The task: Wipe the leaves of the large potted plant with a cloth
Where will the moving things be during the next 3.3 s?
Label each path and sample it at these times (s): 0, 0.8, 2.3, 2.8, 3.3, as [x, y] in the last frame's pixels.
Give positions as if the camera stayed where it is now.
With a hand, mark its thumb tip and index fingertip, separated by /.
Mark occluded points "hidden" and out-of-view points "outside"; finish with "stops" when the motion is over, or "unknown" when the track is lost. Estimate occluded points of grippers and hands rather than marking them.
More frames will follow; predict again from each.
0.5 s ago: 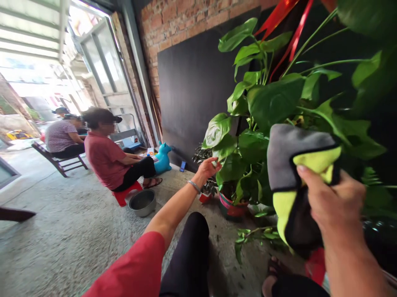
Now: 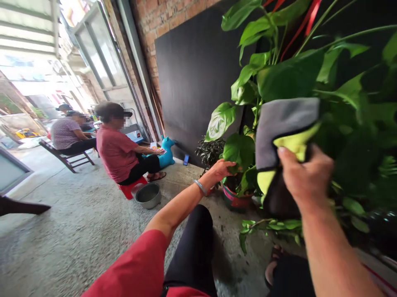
grey and yellow cloth: [284, 153] [272, 235] [269, 196] [264, 192] [265, 225]
left hand: [237, 165]/[237, 162] [235, 183]/[235, 180] unknown
right hand: [279, 155]/[280, 152] [276, 227]/[276, 225] [269, 188]/[273, 188] [264, 187]/[267, 187] [265, 205]/[265, 205]

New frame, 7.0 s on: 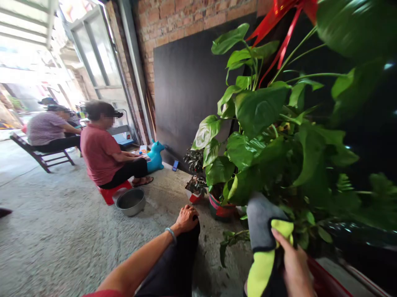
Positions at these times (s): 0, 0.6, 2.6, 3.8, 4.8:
grey and yellow cloth: [268, 243] [235, 220] [253, 198] [212, 205] hidden
left hand: [196, 221]/[198, 217] [237, 257]/[235, 220] [254, 191]/[271, 183] [213, 201]/[222, 191] unknown
right hand: [272, 227]/[279, 229] [235, 243]/[240, 231] [261, 214]/[264, 219] unknown

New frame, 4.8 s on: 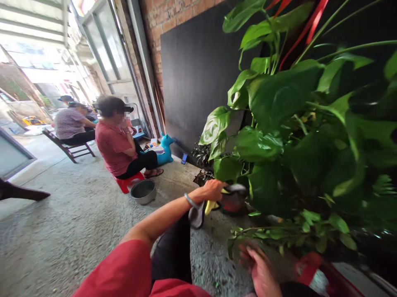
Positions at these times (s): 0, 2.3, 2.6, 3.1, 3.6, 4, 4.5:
grey and yellow cloth: hidden [260, 200] [255, 215] [263, 241] [293, 209] [323, 176] [249, 189]
right hand: [247, 245]/[248, 241] [319, 195]/[327, 200] [265, 241]/[277, 219] [262, 260]/[276, 240] unknown

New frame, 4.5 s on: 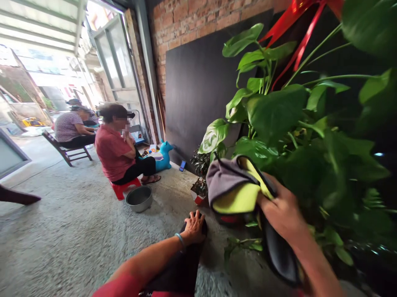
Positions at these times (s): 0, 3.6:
grey and yellow cloth: [245, 198] [287, 252]
left hand: [205, 238]/[204, 217] [262, 227]/[259, 204]
right hand: [251, 191]/[250, 177] [291, 238]/[288, 225]

